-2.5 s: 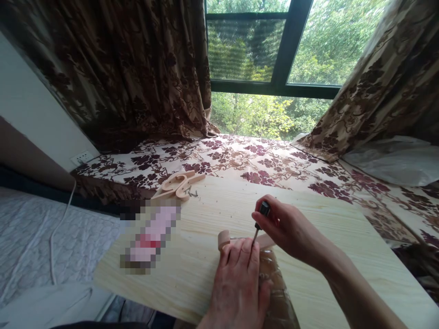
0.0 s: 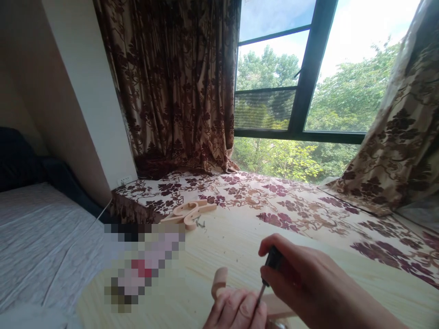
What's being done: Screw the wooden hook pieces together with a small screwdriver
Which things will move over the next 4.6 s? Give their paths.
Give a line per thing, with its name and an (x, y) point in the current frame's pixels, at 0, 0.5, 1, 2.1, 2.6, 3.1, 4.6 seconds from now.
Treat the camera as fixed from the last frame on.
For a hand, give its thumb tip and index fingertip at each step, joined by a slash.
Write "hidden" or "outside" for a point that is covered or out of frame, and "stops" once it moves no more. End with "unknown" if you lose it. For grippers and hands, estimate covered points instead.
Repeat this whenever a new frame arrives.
small black-handled screwdriver: (268, 271) (266, 270) (272, 264) (270, 267) (274, 263) (292, 243) (294, 255)
right hand: (265, 269)/(267, 269) (263, 268)/(278, 280) (267, 258)/(280, 268) (264, 265)/(275, 279) (267, 264)/(279, 278) (281, 251)/(278, 252) (284, 255)/(288, 267)

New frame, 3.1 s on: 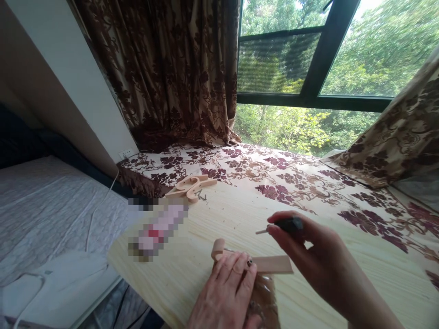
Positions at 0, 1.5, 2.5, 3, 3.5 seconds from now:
small black-handled screwdriver: (283, 226) (283, 236) (272, 243) (273, 239) (337, 273)
left hand: (257, 312)/(258, 270) (244, 278)/(256, 270) (244, 277)/(255, 267) (247, 279)/(253, 268) (206, 271)/(205, 248)
right hand: (272, 232)/(269, 231) (274, 237)/(276, 244) (260, 244)/(264, 253) (264, 241)/(267, 248) (312, 276)/(308, 270)

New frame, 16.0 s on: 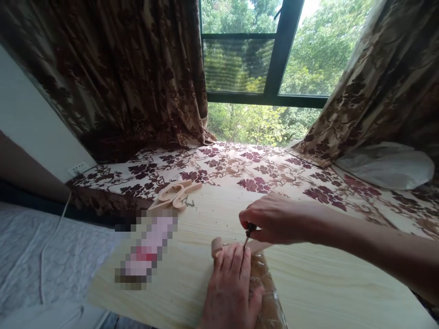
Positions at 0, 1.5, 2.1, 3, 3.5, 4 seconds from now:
small black-handled screwdriver: (250, 230) (249, 229) (246, 234) (243, 237) (246, 232) (248, 234)
left hand: (261, 283)/(252, 251) (257, 284)/(252, 252) (262, 285)/(252, 251) (258, 282)/(248, 249) (251, 272)/(246, 246) (237, 257)/(244, 245)
right hand: (256, 229)/(252, 231) (256, 231)/(251, 232) (249, 234)/(247, 234) (237, 230)/(240, 224) (241, 227)/(244, 225) (244, 229)/(249, 229)

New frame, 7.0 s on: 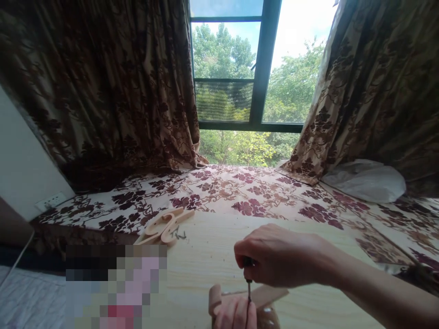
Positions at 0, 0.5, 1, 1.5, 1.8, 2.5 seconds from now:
small black-handled screwdriver: (248, 272) (250, 279) (253, 280) (251, 275) (252, 275) (303, 280)
right hand: (252, 274)/(247, 273) (254, 277)/(252, 280) (261, 277)/(256, 282) (257, 275)/(254, 277) (259, 274)/(255, 278) (305, 285)/(289, 272)

